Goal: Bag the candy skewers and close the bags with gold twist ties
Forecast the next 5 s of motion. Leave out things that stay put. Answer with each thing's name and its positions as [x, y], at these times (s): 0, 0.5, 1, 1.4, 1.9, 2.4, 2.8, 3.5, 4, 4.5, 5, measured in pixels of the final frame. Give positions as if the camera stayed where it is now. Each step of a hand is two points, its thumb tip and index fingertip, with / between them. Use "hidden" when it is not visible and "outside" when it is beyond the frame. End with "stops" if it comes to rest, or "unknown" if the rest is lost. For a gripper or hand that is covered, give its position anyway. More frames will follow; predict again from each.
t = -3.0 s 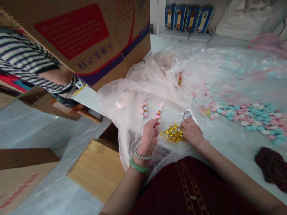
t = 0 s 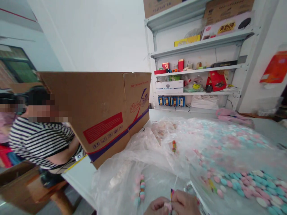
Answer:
bagged candy skewer: [169, 205] outside hidden hidden hidden hidden hidden hidden hidden hidden hidden
pastel candy skewer: [143, 188] [143, 188] [143, 188] [143, 188] [145, 192] [169, 187] [182, 176] [196, 176] [185, 181] [182, 181] [178, 185]
clear printed candy bag: hidden hidden hidden hidden hidden hidden hidden [197, 197] [177, 193] [176, 199] [176, 200]
right hand: [170, 208]/[178, 211] outside [194, 205]/[193, 209] [172, 214]/outside outside/[147, 214] [182, 201]/[183, 208] [196, 198]/[197, 198] [203, 193]/[202, 196] [186, 201]/[184, 199] [183, 207]/[184, 207] [181, 206]/[184, 210]

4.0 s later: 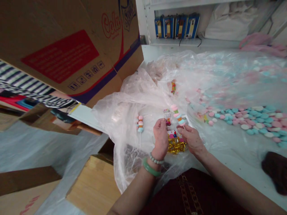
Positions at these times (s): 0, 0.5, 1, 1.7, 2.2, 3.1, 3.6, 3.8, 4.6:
pastel candy skewer: [178, 116] [174, 116] [170, 119] [171, 115] [169, 114] hidden hidden [169, 112] [166, 130]
clear printed candy bag: [169, 124] [168, 127] [168, 128] [168, 126] [164, 125] [163, 122] [165, 124] [165, 126] [150, 122]
left hand: [165, 120]/[168, 124] [172, 124]/[169, 126] [169, 120]/[168, 123] [172, 123]/[171, 124] [164, 118]/[164, 123] [158, 117]/[159, 122] [166, 118]/[167, 124] [164, 120]/[164, 123] [147, 117]/[147, 119]
right hand: [177, 129]/[175, 127] [174, 132]/[174, 132] [172, 131]/[174, 134] [172, 127]/[172, 129] [169, 128]/[174, 131] unknown

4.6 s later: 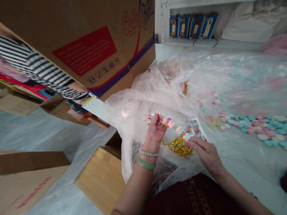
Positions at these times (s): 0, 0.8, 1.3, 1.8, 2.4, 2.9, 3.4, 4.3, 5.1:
pastel candy skewer: [178, 130] [180, 131] [178, 128] [176, 130] [173, 127] [171, 128] [174, 130] [172, 130] [179, 129]
clear printed candy bag: [160, 120] [166, 119] [168, 118] [166, 119] [166, 119] [164, 124] [166, 126] [166, 123] [171, 123]
left hand: [157, 115]/[158, 117] [171, 120]/[172, 124] [173, 120]/[174, 123] [169, 118]/[175, 122] [171, 119]/[176, 125] [163, 114]/[168, 117] [167, 118]/[170, 121] [165, 119]/[170, 122] [173, 121]/[178, 124]
right hand: [190, 143]/[186, 142] [190, 143]/[187, 141] [185, 140]/[186, 143] [182, 141]/[184, 144] [179, 136]/[180, 138] [180, 136]/[181, 139] [182, 135]/[184, 140] [179, 135]/[180, 136] [180, 130]/[181, 133]

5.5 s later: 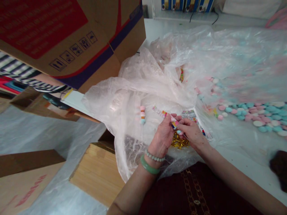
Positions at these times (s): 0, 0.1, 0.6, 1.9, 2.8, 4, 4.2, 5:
pastel candy skewer: [175, 125] [176, 125] [172, 124] [162, 117] [160, 117] [158, 118] [161, 114] [160, 114]
clear printed candy bag: [166, 116] [167, 115] [163, 118] [157, 113] [157, 115] [158, 118] [162, 115] [161, 115]
left hand: [168, 114]/[175, 116] [170, 115]/[177, 116] [167, 115]/[172, 118] [164, 113]/[164, 112] [158, 107]/[159, 110] [161, 114]/[161, 113] [172, 118]/[170, 119] [171, 118]/[175, 119]
right hand: [175, 125]/[179, 127] [175, 123]/[179, 127] [176, 127]/[174, 125] [171, 129]/[171, 133] [170, 128]/[171, 132] [169, 133]/[171, 135] [173, 128]/[173, 132] [172, 129]/[171, 133]

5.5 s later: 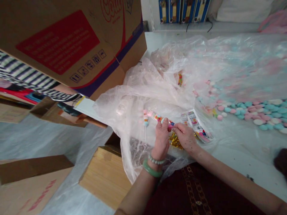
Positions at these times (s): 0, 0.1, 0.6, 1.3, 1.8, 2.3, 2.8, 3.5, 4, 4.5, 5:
pastel candy skewer: [156, 117] [158, 117] [157, 117] [157, 115] [158, 117] [163, 111] [150, 113] [169, 116] [175, 117] [170, 116] [178, 116]
clear printed candy bag: [159, 119] [161, 119] [159, 119] [157, 116] [158, 117] [163, 111] [150, 113] [169, 116] [175, 117] [170, 116] [178, 116]
gold twist tie: hidden hidden hidden hidden hidden hidden [163, 129] [178, 127] [170, 125] stops
left hand: [167, 118]/[169, 123] [170, 119]/[170, 125] [173, 121]/[172, 122] [169, 116]/[172, 117] [170, 123]/[172, 128] [159, 121]/[159, 126] [152, 123]/[153, 127] [170, 122]/[170, 129] [173, 125]/[171, 133] [171, 123]/[170, 130] [174, 124]/[173, 131]
right hand: [174, 128]/[171, 131] [174, 128]/[171, 131] [175, 128]/[173, 127] [169, 129]/[167, 126] [173, 124]/[173, 125] [168, 124]/[167, 125] [168, 134]/[168, 138] [181, 128]/[178, 129] [175, 126]/[170, 127] [176, 127]/[173, 129] [174, 128]/[174, 125]

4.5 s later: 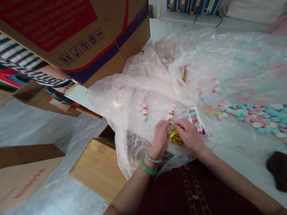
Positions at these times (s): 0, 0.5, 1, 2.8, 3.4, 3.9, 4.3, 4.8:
pastel candy skewer: [172, 112] [180, 112] [184, 159] hidden hidden hidden hidden hidden
clear printed candy bag: [172, 112] [180, 112] [185, 160] hidden hidden hidden hidden hidden
gold twist tie: [170, 121] [170, 120] [174, 131] hidden hidden hidden hidden hidden
pastel candy skewer: [145, 112] [145, 112] [145, 112] [143, 114] [167, 107] [173, 108] [208, 96] [213, 102]
left hand: [172, 120]/[170, 126] [176, 121]/[174, 128] [175, 141]/[170, 142] [96, 133]/[93, 131] [142, 129]/[141, 122] [189, 136]/[190, 138] [200, 119]/[188, 116] [190, 116]/[186, 112]
right hand: [176, 124]/[173, 125] [175, 124]/[175, 122] [178, 140]/[177, 143] [142, 126]/[142, 123] [174, 116]/[172, 117] [183, 114]/[183, 117] [208, 113]/[211, 114] [202, 116]/[203, 117]

